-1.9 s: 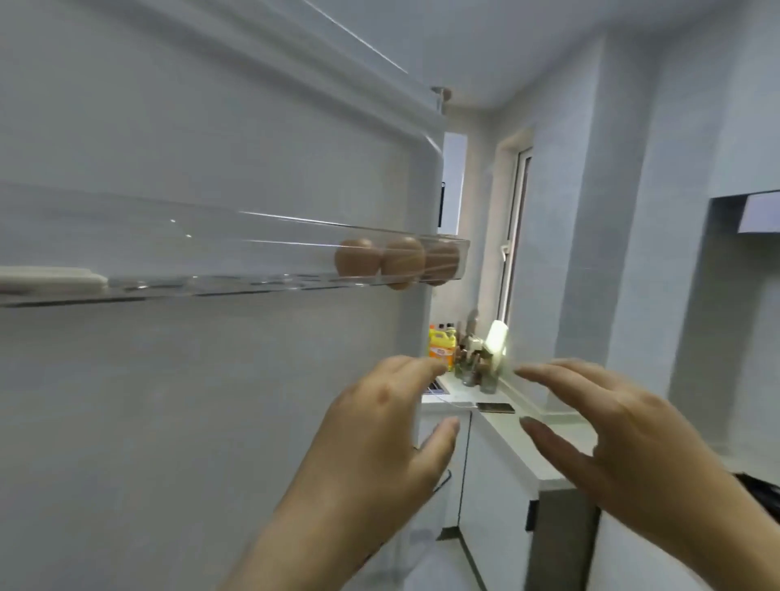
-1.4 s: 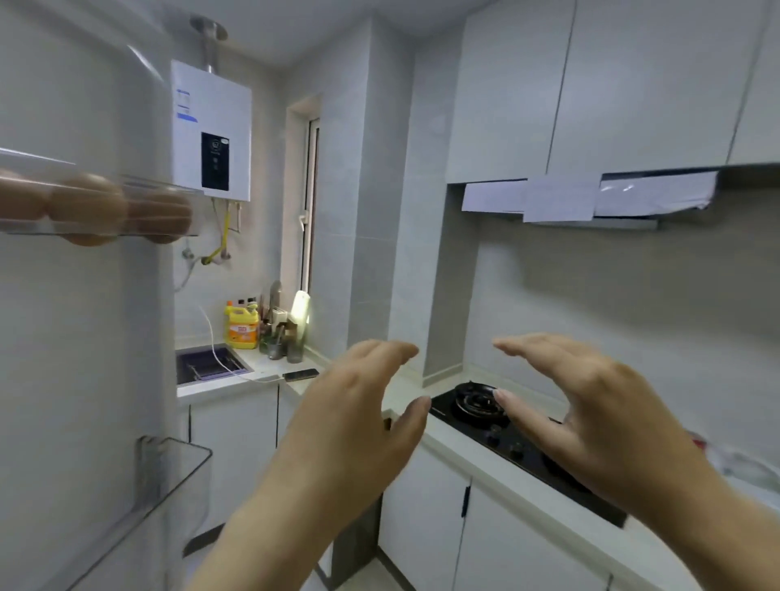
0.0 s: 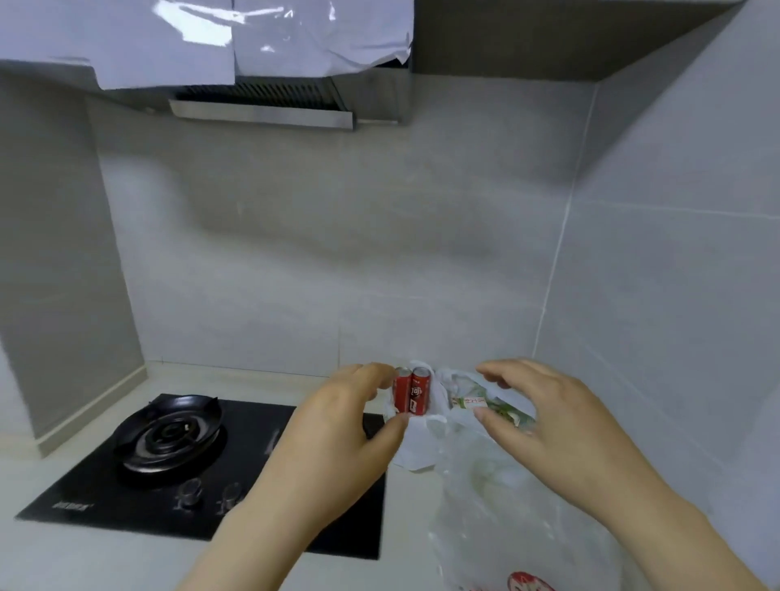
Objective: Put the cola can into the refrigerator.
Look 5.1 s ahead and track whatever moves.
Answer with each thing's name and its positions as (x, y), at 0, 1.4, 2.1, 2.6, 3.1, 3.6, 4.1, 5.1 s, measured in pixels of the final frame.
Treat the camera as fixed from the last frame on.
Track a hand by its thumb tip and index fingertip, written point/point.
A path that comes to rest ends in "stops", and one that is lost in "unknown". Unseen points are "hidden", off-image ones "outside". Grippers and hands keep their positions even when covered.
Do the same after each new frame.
red cola can: (401, 391) (401, 391) (403, 387) (403, 396) (404, 403) (401, 393) (391, 342) (334, 265)
red cola can: (419, 391) (419, 391) (419, 391) (419, 389) (419, 391) (425, 380) (423, 324) (404, 235)
left hand: (407, 406)/(409, 360) (398, 352)/(399, 344) (406, 370)/(408, 360) (406, 377)/(404, 364) (407, 383)/(404, 369) (409, 375)/(403, 359) (402, 320)/(392, 303) (373, 214)/(354, 198)
right hand: (474, 410)/(468, 371) (431, 355)/(432, 344) (426, 369)/(425, 360) (420, 381)/(420, 367) (418, 385)/(416, 369) (419, 375)/(424, 358) (421, 316)/(426, 299) (414, 210)/(402, 189)

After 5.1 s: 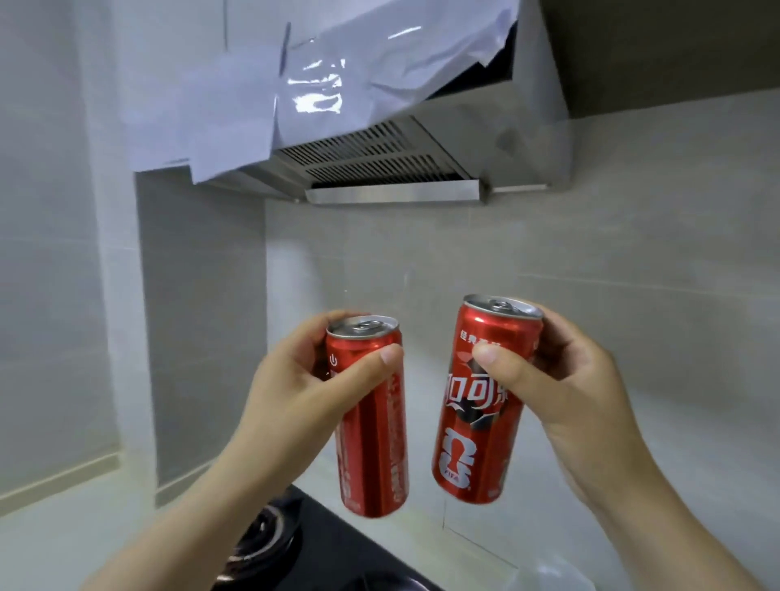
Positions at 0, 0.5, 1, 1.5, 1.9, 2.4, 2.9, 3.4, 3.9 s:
red cola can: (368, 417) outside hidden hidden hidden hidden hidden hidden hidden
red cola can: (485, 400) (4, 411) hidden hidden hidden hidden hidden hidden hidden
left hand: (392, 363)/(383, 320) outside unknown
right hand: (493, 364)/(486, 305) outside/(25, 271) unknown

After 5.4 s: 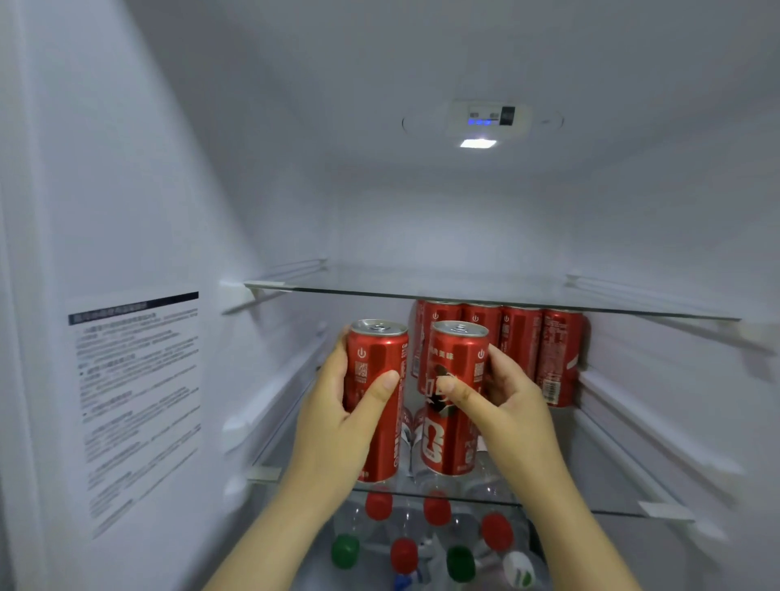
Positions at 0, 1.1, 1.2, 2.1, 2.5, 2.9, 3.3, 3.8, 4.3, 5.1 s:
red cola can: (375, 400) (393, 341) (397, 340) (389, 333) stops
red cola can: (453, 397) (462, 379) (463, 378) (463, 377) (428, 363) (430, 360) (401, 347) stops
left hand: (398, 372)/(370, 320) (401, 359)/(388, 354) (403, 355)/(389, 351) (403, 383)/(396, 370) (435, 412)/(411, 374) (439, 396)/(414, 355) (413, 378)/(389, 348) (415, 374)/(393, 357) (409, 376)/(375, 353) (433, 426)/(424, 412)
right hand: (437, 384)/(454, 339) (444, 374)/(476, 334) (446, 374)/(479, 334) (453, 372)/(491, 364) (451, 389)/(445, 375) (469, 394)/(470, 379) (458, 414)/(465, 394) (453, 419)/(457, 406) (455, 419)/(458, 408) (544, 467)/(546, 459)

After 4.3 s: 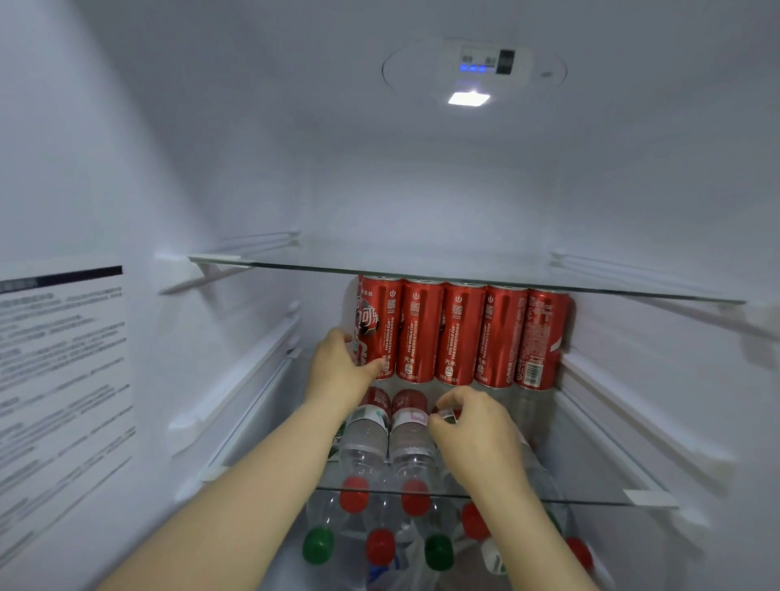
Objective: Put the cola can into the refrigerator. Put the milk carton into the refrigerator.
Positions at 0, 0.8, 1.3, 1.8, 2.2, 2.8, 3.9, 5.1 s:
left hand: (387, 359)/(351, 336) (412, 414)/(403, 399) outside unknown
right hand: (436, 405)/(438, 394) (530, 456)/(531, 447) unknown

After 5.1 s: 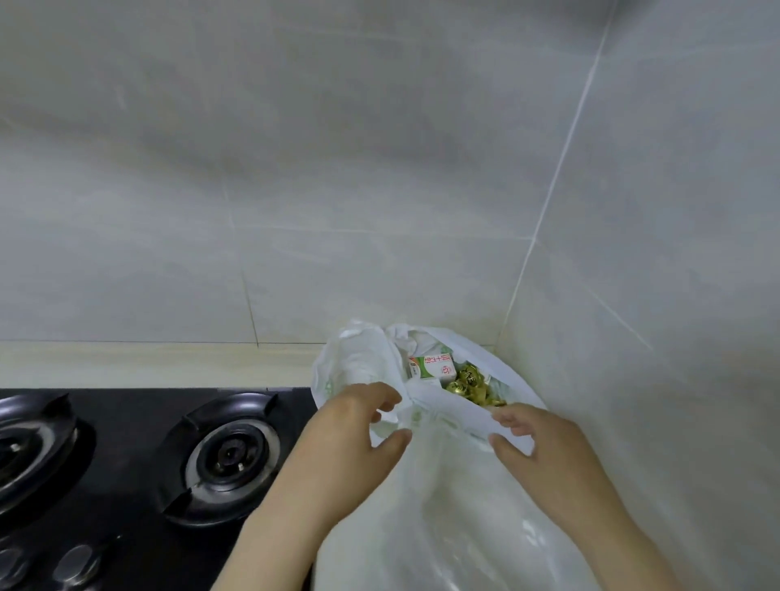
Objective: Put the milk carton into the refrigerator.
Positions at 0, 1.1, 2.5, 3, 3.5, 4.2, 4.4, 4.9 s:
small white milk carton: hidden hidden (427, 390) (426, 388) (409, 344) (339, 303) (318, 309) (275, 408)
small white milk carton: (431, 368) (431, 368) (431, 360) (428, 365) (443, 342) (429, 286) (415, 290) (390, 341)
left hand: (410, 424)/(407, 390) (450, 360)/(444, 352) (427, 393)/(421, 381) (427, 391)/(419, 380) (414, 354)/(406, 342) (357, 291)/(339, 277) (338, 294)/(314, 277) (305, 378)/(255, 355)
right hand: (489, 436)/(487, 416) (490, 385)/(486, 380) (443, 370)/(441, 350) (435, 374)/(437, 362) (434, 359)/(447, 329) (422, 293)/(458, 248) (406, 296)/(445, 245) (362, 345)/(390, 268)

